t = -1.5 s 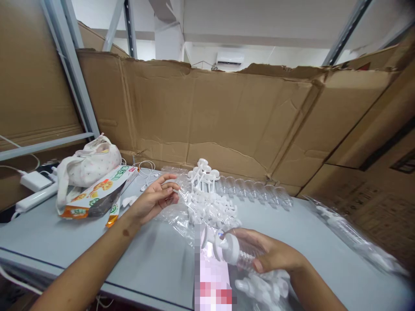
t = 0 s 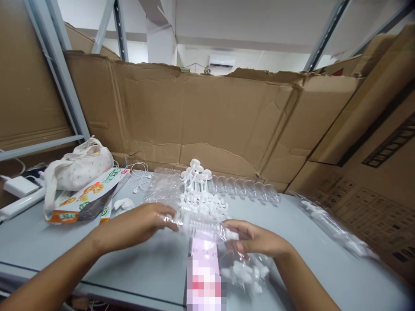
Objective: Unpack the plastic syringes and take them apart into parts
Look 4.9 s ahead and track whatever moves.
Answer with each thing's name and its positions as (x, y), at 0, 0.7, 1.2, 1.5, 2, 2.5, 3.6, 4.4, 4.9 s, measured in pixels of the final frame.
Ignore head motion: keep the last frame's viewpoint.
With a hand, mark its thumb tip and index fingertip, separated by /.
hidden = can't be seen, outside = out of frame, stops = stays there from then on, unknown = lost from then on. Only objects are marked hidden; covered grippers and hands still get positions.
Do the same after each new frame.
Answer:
clear plastic syringe: (198, 227) (162, 198) hidden hidden hidden hidden (152, 192) stops
clear plastic bag: (230, 251) (229, 206) (227, 216) (229, 227) (220, 206) (220, 170) (242, 181) (263, 178) (256, 192)
bunch of white nozzles: (248, 273) (242, 240) (241, 250) (243, 258) (227, 237) (245, 190) (217, 212) hidden hidden
left hand: (162, 223)/(179, 235) (153, 213)/(158, 204) (186, 185)/(180, 166) (195, 181)/(196, 184) (222, 168)/(209, 172) (188, 140)/(183, 145) (195, 192)/(196, 193) (204, 200)/(205, 195) (219, 222)/(224, 224)
right hand: (237, 250)/(217, 235) (238, 207)/(228, 200) (237, 214)/(224, 207) (238, 222)/(224, 215) (246, 228)/(226, 212) (252, 213)/(233, 198) (231, 185)/(232, 175) (256, 181)/(256, 173) (257, 191)/(255, 187)

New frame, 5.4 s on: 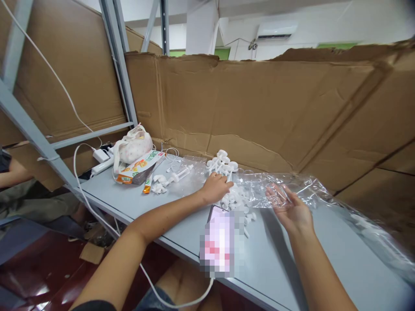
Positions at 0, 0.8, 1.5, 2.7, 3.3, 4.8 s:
clear plastic bag: (285, 191) (279, 191) (270, 185) (228, 194) (239, 162) (224, 169)
left hand: (230, 192)/(232, 192) (227, 184)/(226, 183) (217, 198)/(226, 196) (211, 188)/(217, 184) (216, 137)/(216, 140) (222, 140)/(223, 133)
right hand: (286, 192)/(283, 187) (290, 192)/(281, 183) (266, 184)/(254, 176) (240, 208)/(235, 195) (260, 161)/(255, 150) (254, 152)/(245, 157)

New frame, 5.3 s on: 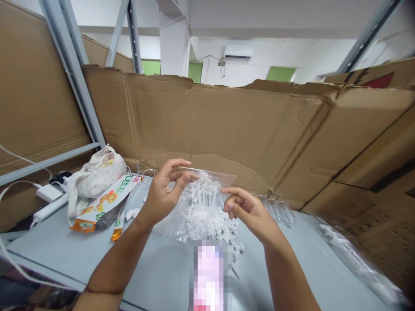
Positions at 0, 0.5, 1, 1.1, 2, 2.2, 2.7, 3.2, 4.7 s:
clear plastic syringe: (159, 205) (159, 205) (159, 205) (159, 205) (156, 191) (161, 187) (194, 181) (237, 181) (242, 190)
white syringe plunger: (145, 219) (145, 219) (145, 219) (145, 219) (147, 220) (151, 221) (194, 225) (291, 212) (273, 175)
clear plastic bag: (198, 200) (185, 225) (173, 192) (172, 206) (172, 206) (172, 206) hidden hidden hidden
small white syringe cap: hidden hidden hidden hidden (162, 173) (166, 169) (193, 161) hidden (220, 198)
left hand: (190, 177)/(190, 168) (214, 221)/(213, 203) (180, 184)/(178, 178) (164, 181)/(161, 179) (161, 184)/(159, 182) (164, 180)/(164, 179) (193, 173)/(199, 173) (223, 181)/(223, 177) (233, 200)/(228, 193)
right hand: (229, 201)/(223, 191) (206, 212)/(198, 195) (214, 201)/(208, 186) (218, 201)/(209, 190) (174, 223)/(167, 219) (173, 223)/(168, 216) (207, 200)/(206, 176) (233, 192)/(241, 174) (246, 180)/(243, 186)

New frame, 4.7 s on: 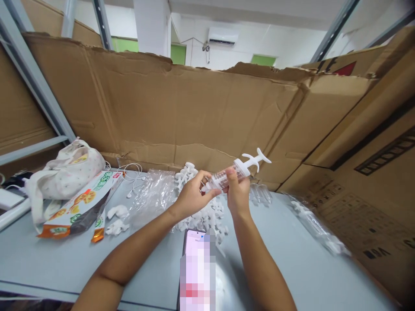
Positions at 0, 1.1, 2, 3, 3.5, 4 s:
clear plastic syringe: (226, 177) (228, 174) (242, 170) (202, 195) (211, 194) (243, 179)
white syringe plunger: (254, 161) (254, 162) (275, 161) (192, 168) (197, 172) (193, 164)
left hand: (218, 188)/(213, 182) (206, 172)/(213, 192) (219, 207)/(220, 201) (207, 185)/(213, 178) (193, 162)/(200, 164) (192, 167)/(195, 161)
right hand: (229, 168)/(227, 174) (231, 168)/(227, 174) (243, 164)/(246, 165) (209, 184)/(193, 193) (204, 184)/(200, 187) (236, 178)/(237, 175)

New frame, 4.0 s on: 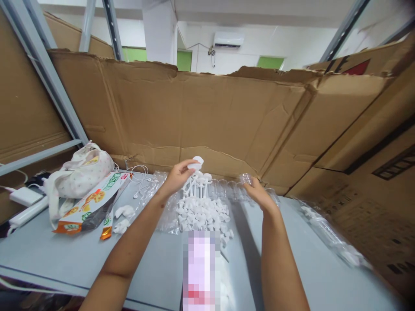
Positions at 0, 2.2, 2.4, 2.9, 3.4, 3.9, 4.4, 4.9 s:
clear bag with white nozzles: (332, 235) (317, 208) (297, 188) (246, 210) (229, 204) (235, 199) (245, 174) (244, 178)
clear plastic syringe: hidden (319, 212) (296, 190) (247, 215) (219, 204) (228, 188) (239, 172) (240, 173)
left hand: (196, 169)/(199, 164) (206, 189)/(211, 186) (210, 188)/(216, 181) (220, 197)/(222, 173) (207, 179)/(216, 176) (218, 197)/(230, 194) (231, 220)/(230, 206) (211, 188)/(215, 182)
right hand: (241, 181)/(242, 178) (312, 209)/(316, 206) (298, 200)/(298, 194) (254, 215)/(239, 208) (235, 202)/(225, 197) (235, 177)/(210, 189) (245, 169)/(246, 169) (250, 173)/(244, 164)

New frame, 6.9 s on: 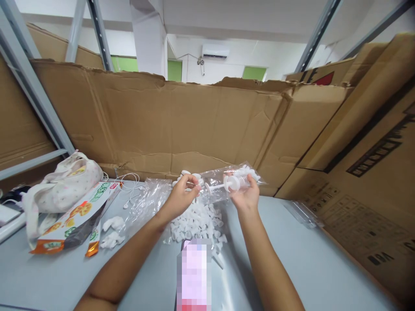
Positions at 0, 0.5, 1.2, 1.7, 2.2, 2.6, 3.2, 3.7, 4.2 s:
clear bag with white nozzles: (230, 181) (224, 182) (222, 182) (209, 179) (206, 178) (212, 173) (238, 160) stops
clear plastic syringe: (233, 182) (222, 185) (222, 184) (213, 183) (207, 183) (205, 175) (162, 173) (155, 200) (162, 192)
left hand: (202, 187)/(200, 184) (204, 194)/(204, 183) (200, 199)/(215, 186) (198, 193)/(205, 182) (187, 188)/(196, 177) (177, 176)/(181, 169) (140, 201)/(147, 190) (149, 224)/(155, 222) (162, 205)/(160, 193)
right hand: (246, 175)/(242, 171) (240, 178)/(228, 173) (234, 176)/(222, 172) (224, 174)/(211, 175) (228, 175)/(220, 174) (240, 173)/(235, 173) (273, 172)/(262, 165) stops

